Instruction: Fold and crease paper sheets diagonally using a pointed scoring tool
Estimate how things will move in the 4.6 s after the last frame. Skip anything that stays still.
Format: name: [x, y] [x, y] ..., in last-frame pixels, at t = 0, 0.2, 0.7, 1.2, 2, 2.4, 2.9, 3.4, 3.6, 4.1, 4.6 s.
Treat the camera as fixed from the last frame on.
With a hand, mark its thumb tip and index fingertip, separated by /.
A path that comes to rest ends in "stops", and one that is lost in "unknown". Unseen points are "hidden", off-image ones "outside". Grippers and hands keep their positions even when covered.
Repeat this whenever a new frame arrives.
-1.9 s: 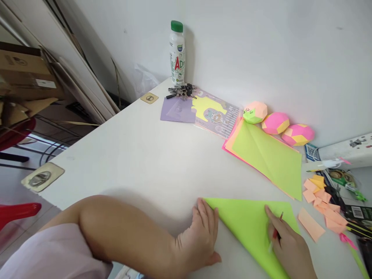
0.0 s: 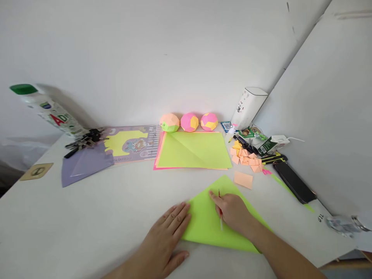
folded lime green paper sheet: [216, 219] [215, 220] [215, 219] [215, 221] [215, 215] [214, 220] [212, 222] [208, 218] [207, 220] [209, 221] [213, 222]
right hand: [223, 207]/[208, 193] [222, 207]/[208, 193] [219, 205]/[205, 196] [213, 202]/[206, 194] [213, 199]/[207, 191] [216, 199]/[206, 193] [217, 202]/[206, 195] [213, 202]/[206, 193] [212, 203]/[207, 194] [215, 205]/[206, 196] [218, 202]/[206, 195]

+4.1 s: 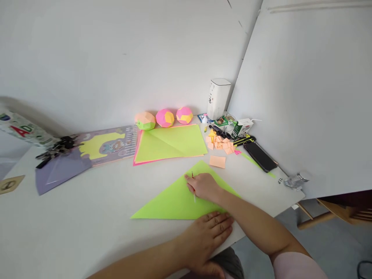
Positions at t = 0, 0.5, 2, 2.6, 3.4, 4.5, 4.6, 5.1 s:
folded lime green paper sheet: [186, 198] [188, 199] [185, 205] [172, 214] [171, 209] [155, 193] stops
thin red and white pointed tool: [194, 188] [195, 186] [191, 194] [176, 219] hidden [180, 171] stops
left hand: outside/[236, 229] [180, 261]/[180, 213] [172, 214]/[170, 191] [160, 220]/[157, 191] [178, 220]/[175, 188] [182, 214]/[175, 187] stops
right hand: [193, 185]/[185, 179] [195, 183]/[185, 179] [188, 189]/[183, 181] [167, 213]/[159, 204] [172, 177]/[175, 181] [169, 174]/[173, 176] stops

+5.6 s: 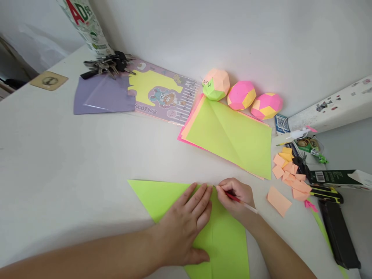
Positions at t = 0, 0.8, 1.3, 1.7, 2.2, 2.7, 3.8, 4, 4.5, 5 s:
thin red and white pointed tool: [237, 199] [245, 185] [246, 187] [250, 191] [241, 263] outside outside outside [247, 255] [273, 207]
small peach paper rectangle: [279, 201] [279, 201] [279, 201] [279, 201] [279, 201] [279, 201] [279, 201] [279, 201] [279, 201] [256, 203]
left hand: [212, 260]/[212, 204] [205, 231]/[208, 193] [208, 266]/[211, 206] [207, 267]/[211, 200] [205, 254]/[208, 192] [204, 256]/[208, 193] [205, 258]/[208, 193] [205, 256]/[208, 193] [204, 257]/[208, 193] [198, 274]/[209, 206]
right hand: [219, 189]/[223, 195] [229, 176]/[232, 182] [229, 176]/[232, 181] [234, 178]/[236, 181] [218, 253]/[220, 257] [212, 277]/outside [211, 273]/outside [212, 273]/outside [227, 240]/[231, 247] [273, 206]/[269, 199]

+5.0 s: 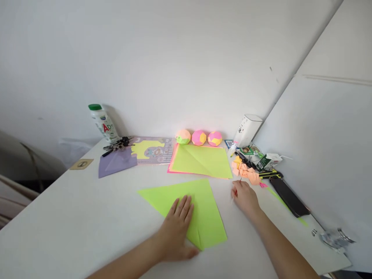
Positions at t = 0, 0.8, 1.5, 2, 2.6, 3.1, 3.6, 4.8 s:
thin red and white pointed tool: [236, 191] [209, 223] [208, 214] [210, 213] [212, 213] stops
small peach paper rectangle: [227, 194] [203, 209] [206, 207] [204, 207] stops
left hand: [198, 252]/[195, 206] [195, 223]/[193, 224] [196, 210]/[199, 209] [191, 211]/[196, 213] [191, 213]/[198, 212] [192, 211]/[199, 207] [191, 210]/[199, 207] [189, 213]/[198, 208]
right hand: [236, 190]/[232, 187] [203, 209]/[202, 219] [212, 213]/[204, 207] [213, 206]/[205, 210] [213, 204]/[202, 204] [214, 203]/[204, 200] [214, 202]/[205, 199] [214, 204]/[207, 202]

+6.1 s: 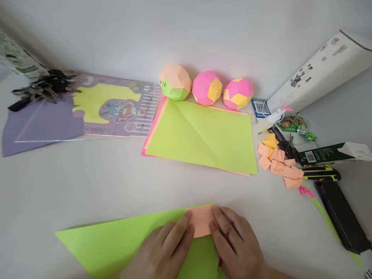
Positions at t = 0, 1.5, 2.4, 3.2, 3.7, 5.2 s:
thin red and white pointed tool: [222, 257] [237, 238] [235, 239] [234, 241] [200, 215] [208, 217]
left hand: [182, 250]/[195, 229] [180, 248]/[196, 229] [180, 241]/[193, 231] [176, 246]/[192, 227] [189, 248]/[195, 224] [187, 250]/[197, 223]
right hand: [222, 235]/[210, 225] [228, 220]/[217, 225] [224, 223]/[218, 228] [224, 221]/[215, 225] [184, 201]/[172, 203] [186, 209]/[193, 217]

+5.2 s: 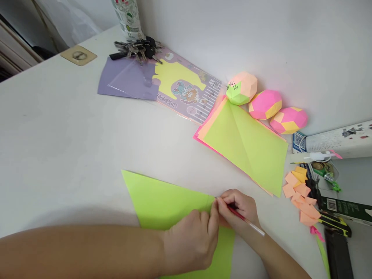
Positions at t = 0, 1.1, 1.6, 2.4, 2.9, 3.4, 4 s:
thin red and white pointed tool: [240, 216] [240, 217] [250, 209] [238, 233] [249, 248] [245, 246] [252, 245]
small peach paper rectangle: [224, 222] [225, 221] [228, 211] [226, 183] [223, 204] [221, 206] [224, 210]
left hand: [209, 234]/[220, 217] [212, 235]/[220, 216] [214, 223]/[219, 210] [217, 177]/[215, 170] [208, 182]/[209, 186] [208, 187]/[212, 187] [215, 203]/[211, 193]
right hand: [219, 201]/[224, 211] [219, 201]/[224, 210] [235, 191]/[234, 197] [230, 217]/[223, 207] [240, 231]/[231, 227] [229, 234]/[227, 222] [246, 224]/[232, 215]

